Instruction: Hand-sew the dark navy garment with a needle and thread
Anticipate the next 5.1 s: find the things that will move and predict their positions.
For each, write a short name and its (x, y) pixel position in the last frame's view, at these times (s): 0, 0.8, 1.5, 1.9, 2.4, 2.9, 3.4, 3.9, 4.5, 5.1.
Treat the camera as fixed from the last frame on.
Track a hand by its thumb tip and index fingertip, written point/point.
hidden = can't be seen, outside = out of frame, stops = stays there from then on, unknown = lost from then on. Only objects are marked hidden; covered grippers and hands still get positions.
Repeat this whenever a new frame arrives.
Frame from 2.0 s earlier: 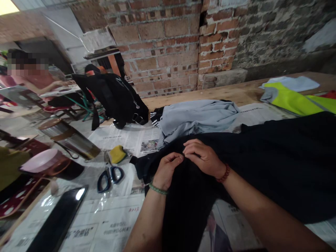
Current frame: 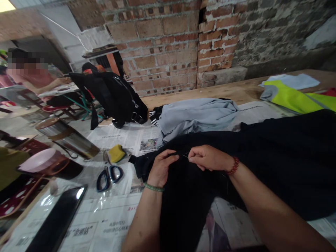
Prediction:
dark navy garment: (242, 160) (240, 160) (240, 160) (240, 160) (240, 160) (240, 160) (240, 160) (242, 160) (249, 158) (242, 159)
sewing needle with thread: (186, 157) (184, 155) (189, 156) (184, 151) (185, 153) (183, 154) (186, 151) (200, 136) (210, 127) (193, 140)
left hand: (179, 157)/(177, 153) (181, 158)/(181, 154) (184, 158)/(185, 155) (179, 155)/(182, 152) (180, 156)/(183, 152) (180, 156)/(181, 152) (183, 155)/(182, 153) (186, 157)/(184, 154) (181, 159)/(183, 154) (181, 156)/(181, 154)
right hand: (191, 160)/(191, 163) (186, 158)/(187, 162) (195, 142)/(189, 140) (190, 146)/(185, 141) (187, 157)/(182, 152) (184, 156)/(182, 153) (188, 145)/(189, 148) (203, 131)/(204, 133) (214, 125)/(215, 123) (196, 140)/(192, 139)

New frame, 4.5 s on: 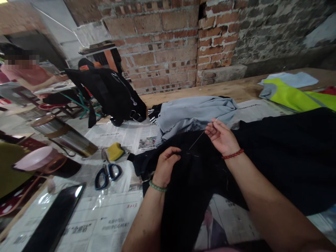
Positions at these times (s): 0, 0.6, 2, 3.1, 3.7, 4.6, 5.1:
dark navy garment: (247, 155) (240, 157) (237, 157) (238, 157) (238, 157) (242, 156) (245, 156)
sewing needle with thread: (209, 125) (192, 138) (182, 151) (182, 150) (185, 148) (197, 131) (200, 127)
right hand: (213, 123)/(214, 121) (195, 138)/(191, 137) (187, 152)/(182, 156) (184, 153)/(182, 154) (188, 142)/(186, 145) (199, 131)/(198, 131) (210, 125)/(210, 124)

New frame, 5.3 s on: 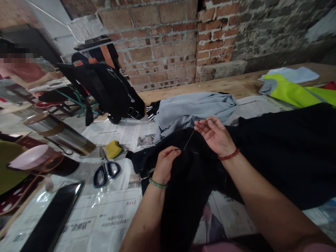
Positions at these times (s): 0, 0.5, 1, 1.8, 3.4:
dark navy garment: (244, 153) (242, 152) (237, 155) (231, 160) (231, 160)
sewing needle with thread: (198, 124) (206, 121) (199, 131) (199, 134) (199, 135)
left hand: (182, 152)/(181, 152) (173, 148)/(171, 147) (188, 163)/(194, 159) (49, 228)/(35, 215) (79, 224)/(53, 215)
right hand: (209, 121)/(210, 121) (203, 125)/(204, 124) (196, 133)/(198, 133) (197, 137)/(198, 137) (197, 138)/(199, 138)

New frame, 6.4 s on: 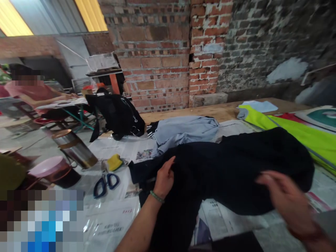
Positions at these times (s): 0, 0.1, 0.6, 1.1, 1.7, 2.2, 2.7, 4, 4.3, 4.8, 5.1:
dark navy garment: (223, 175) (216, 173) (228, 170) (235, 170) (233, 170) (223, 168) (224, 168) (224, 170) (223, 170) (228, 168) (227, 168)
sewing needle with thread: hidden hidden (202, 154) (203, 155) (205, 153) (191, 174) (193, 168) (193, 164) (195, 166) (190, 164) (193, 161)
left hand: (170, 171)/(176, 157) (165, 168)/(169, 156) (134, 168)/(139, 159) (182, 174)/(190, 165) (190, 168)/(195, 165) (188, 163)/(189, 165) (190, 165)/(191, 166) (192, 170)/(195, 169) (189, 168)/(192, 166) (187, 168)/(189, 162) (189, 167)/(191, 167)

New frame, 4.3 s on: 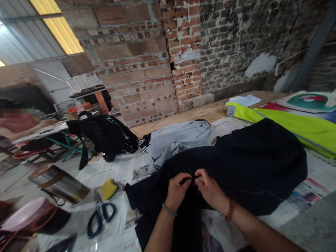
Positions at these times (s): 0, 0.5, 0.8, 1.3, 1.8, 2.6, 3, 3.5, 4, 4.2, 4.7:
dark navy garment: (225, 175) (228, 171) (227, 172) (227, 173) (224, 174) (223, 175) (227, 171) (227, 171) stops
sewing needle with thread: (195, 177) (190, 176) (192, 171) (190, 152) (198, 128) (192, 133) (190, 173) (191, 177) (191, 179) (194, 177) (193, 176)
left hand: (190, 181)/(193, 178) (187, 181)/(189, 174) (190, 179)/(192, 179) (187, 179)/(187, 178) (186, 178)/(186, 178) (187, 180)/(186, 178) (191, 181)/(190, 183) (190, 180)/(191, 182) stops
right hand: (199, 179)/(195, 177) (192, 174)/(192, 178) (191, 168)/(192, 173) (190, 151)/(190, 152) (198, 126)/(198, 126) (195, 133)/(191, 133) (194, 173)/(189, 175) (196, 175)/(191, 177) (195, 176)/(190, 180) (195, 173)/(192, 171) (195, 172)/(191, 172)

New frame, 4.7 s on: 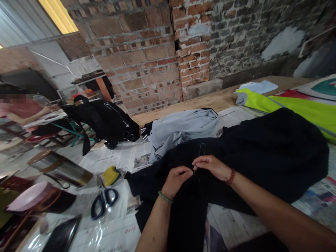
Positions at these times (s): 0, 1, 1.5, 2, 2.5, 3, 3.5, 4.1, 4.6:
dark navy garment: (235, 163) (235, 163) (235, 164) (235, 164) (237, 164) (228, 170) stops
sewing needle with thread: (194, 168) (193, 170) (190, 171) (190, 169) (205, 155) (216, 138) (229, 133) (234, 135) (192, 176)
left hand: (193, 173)/(195, 173) (193, 170)/(195, 172) (190, 169)/(191, 172) (191, 170)/(191, 172) (191, 168)/(189, 173) (191, 169)/(190, 173) (191, 169)/(190, 173) (191, 174)/(191, 173) (187, 171)/(188, 172)
right hand: (196, 165)/(193, 164) (194, 169)/(194, 169) (198, 175)/(192, 172) (194, 170)/(191, 172) (209, 147)/(208, 150) (226, 136)/(227, 135) (239, 132)/(238, 132) (239, 134)/(237, 131) (198, 182)/(196, 185)

